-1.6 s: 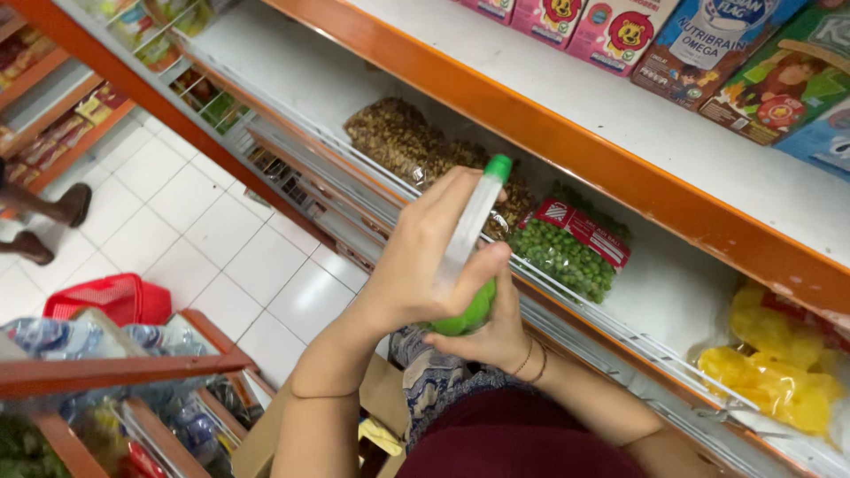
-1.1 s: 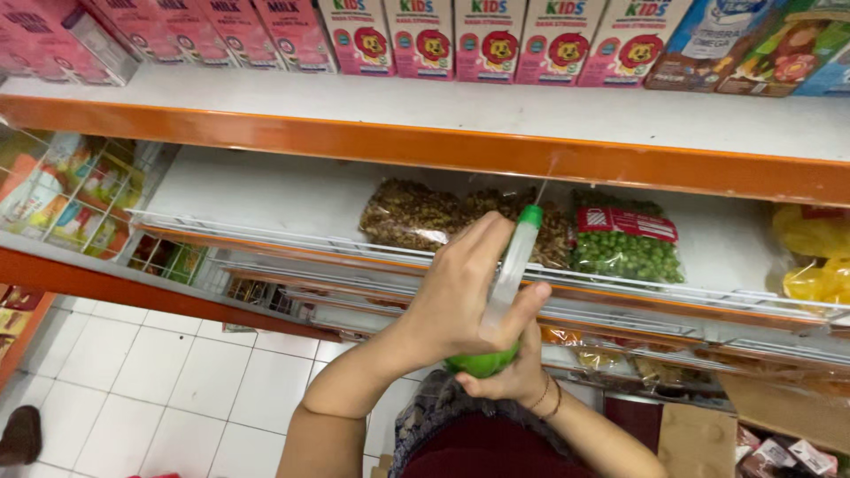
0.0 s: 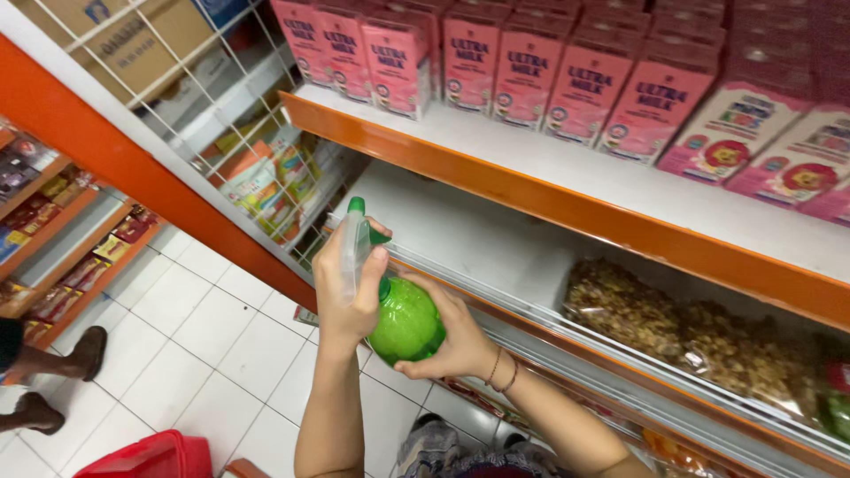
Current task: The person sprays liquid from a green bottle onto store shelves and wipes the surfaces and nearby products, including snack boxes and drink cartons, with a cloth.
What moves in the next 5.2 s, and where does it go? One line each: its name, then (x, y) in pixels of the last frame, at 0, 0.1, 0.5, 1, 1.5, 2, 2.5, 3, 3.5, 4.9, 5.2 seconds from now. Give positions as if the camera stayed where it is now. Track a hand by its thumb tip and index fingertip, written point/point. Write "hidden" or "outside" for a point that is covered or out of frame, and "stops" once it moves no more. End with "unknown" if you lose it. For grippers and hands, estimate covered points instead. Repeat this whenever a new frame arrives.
green spray bottle: (394, 305) (370, 289) (334, 172) (451, 155) (679, 292) outside outside outside outside (423, 353) (371, 319)
left hand: (383, 250)/(380, 238) (354, 228)/(353, 220) (300, 104)/(289, 74) (469, 58)/(452, 13) outside/(834, 173) outside unknown
right hand: (401, 367)/(402, 276) (377, 350)/(381, 261) (322, 239)/(364, 149) (412, 209)/(512, 143) (564, 270)/(731, 260) (837, 452)/outside outside outside outside (393, 382)/(441, 336) (350, 358)/(391, 303)

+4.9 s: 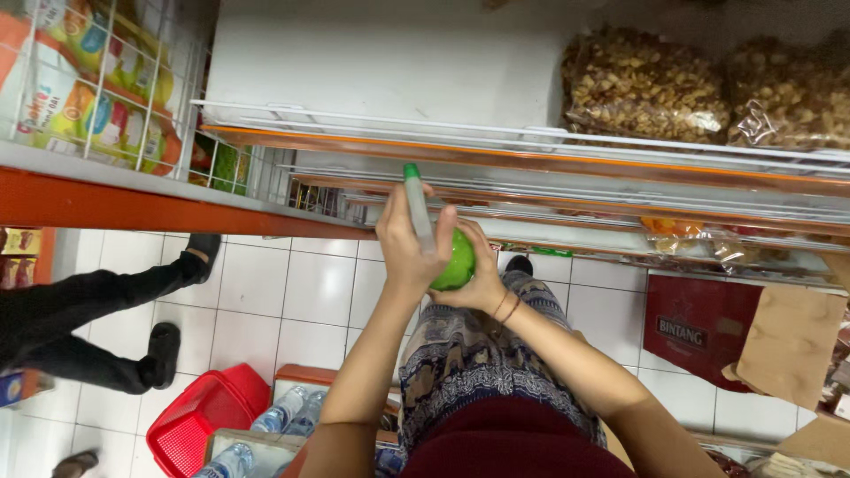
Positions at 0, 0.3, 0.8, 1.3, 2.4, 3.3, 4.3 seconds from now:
green spray bottle: (445, 250) (369, 244) (509, 248) outside outside outside outside
left hand: (449, 203)/(427, 189) (362, 197)/(343, 188) (531, 259)/(506, 213) outside outside outside outside
right hand: (430, 288)/(453, 222) (377, 290)/(385, 218) (462, 281)/(501, 245) (714, 342)/(760, 353) outside outside outside

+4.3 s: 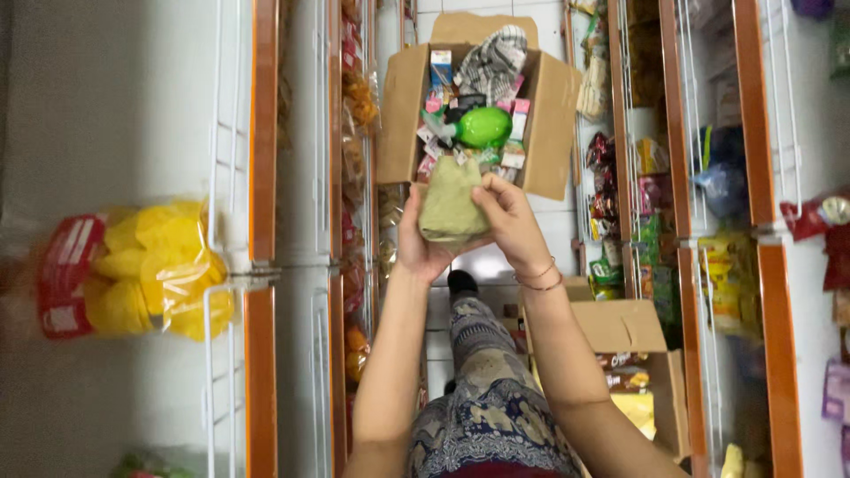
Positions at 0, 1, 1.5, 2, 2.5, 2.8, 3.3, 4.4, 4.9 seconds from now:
olive green cloth: (452, 202) (484, 254) (508, 252) (511, 243) (505, 208) (514, 190) (551, 166) (441, 172) (404, 165)
cardboard box of biscuit packs: (611, 382) (564, 231) (555, 224) (562, 218) (572, 217) (580, 210) (595, 217) (563, 215) (563, 215)
left hand: (411, 193)/(461, 184) (499, 255)/(470, 243) (526, 259)/(496, 245) (521, 251)/(501, 236) (511, 218)/(503, 193) (518, 197)/(514, 172) (543, 177)/(557, 150) (446, 170)/(425, 164) (418, 151)/(387, 162)
right hand: (469, 190)/(466, 196) (619, 223)/(632, 203) (626, 210)/(632, 190) (637, 202)/(636, 192) (646, 238)/(650, 225) (643, 255)/(648, 247) (631, 285)/(633, 283) (525, 209)/(531, 197) (494, 145)/(491, 141)

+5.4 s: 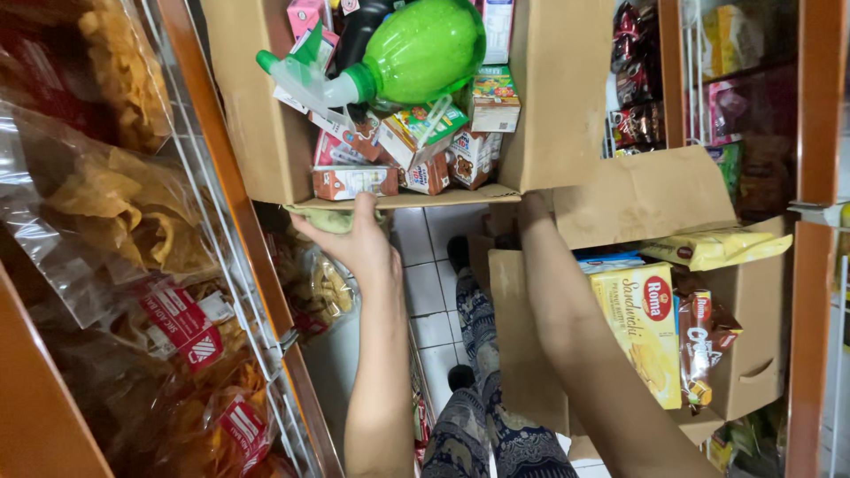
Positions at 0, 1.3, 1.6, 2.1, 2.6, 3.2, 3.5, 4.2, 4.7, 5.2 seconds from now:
olive green cloth: (332, 219) (346, 253) (369, 311) (426, 475) outside hidden hidden hidden hidden hidden
cardboard box of drink cartons: (405, 93) (405, 93) (423, 178) (429, 288) stops
left hand: (365, 193)/(292, 198) (378, 235)/(315, 236) (393, 294)/(329, 296) outside/(402, 454) unknown
right hand: (524, 130)/(516, 125) (520, 257)/(518, 241) (501, 274)/(527, 259) (483, 476)/(471, 434) outside unknown

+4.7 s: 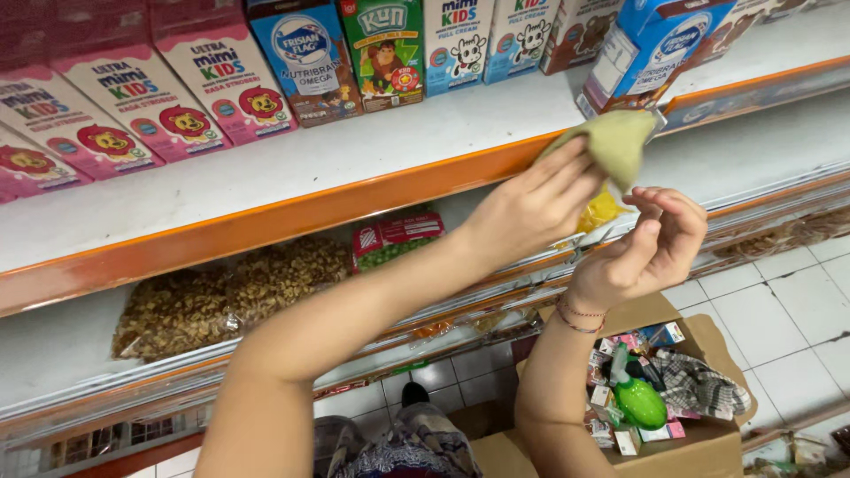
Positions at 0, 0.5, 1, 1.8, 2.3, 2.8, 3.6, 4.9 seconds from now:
olive green cloth: (611, 143) (278, 241) (530, 160) (151, 247) (11, 249) outside outside outside
left hand: (571, 198)/(598, 155) (304, 241)/(321, 219) (493, 217)/(503, 192) (165, 267)/(155, 246) (37, 270)/outside outside (62, 282)/outside outside
right hand: (653, 219)/(658, 201) (628, 212)/(642, 191) (560, 207)/(576, 181) (244, 209)/(222, 182) (270, 211)/(259, 217) (259, 215)/(245, 219) (250, 212)/(232, 201) (11, 302)/outside

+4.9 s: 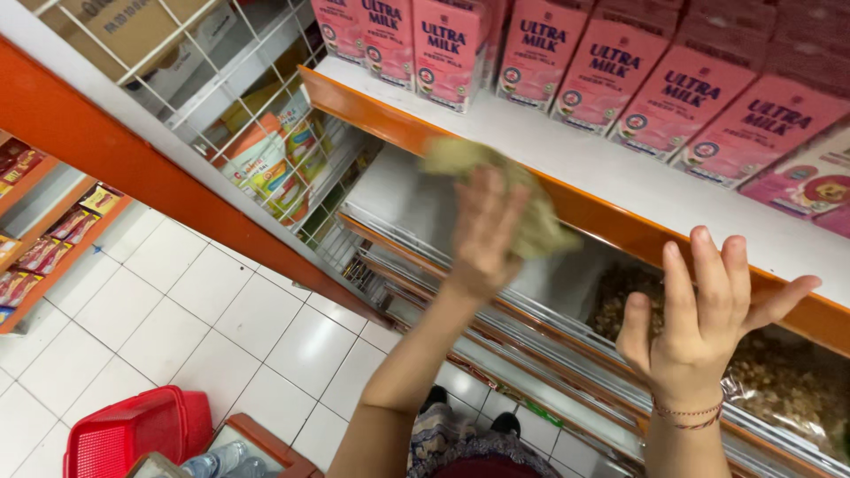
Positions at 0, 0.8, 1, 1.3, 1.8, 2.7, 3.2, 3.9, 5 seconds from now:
olive green cloth: (502, 194) (586, 237) (541, 195) (398, 137) (441, 165) (327, 116) (363, 125) (473, 184) outside
left hand: (516, 233)/(520, 183) (565, 264)/(595, 256) (531, 219)/(555, 204) (398, 163)/(396, 127) (438, 184)/(442, 158) (351, 158)/(326, 112) (401, 172)/(377, 122) (480, 215)/(485, 169) outside
right hand: (639, 293)/(669, 247) (573, 234)/(605, 237) (574, 232)/(594, 242) (550, 219)/(579, 223) (506, 208)/(510, 179) (515, 191)/(529, 157) (504, 233)/(523, 189) (794, 430)/outside outside

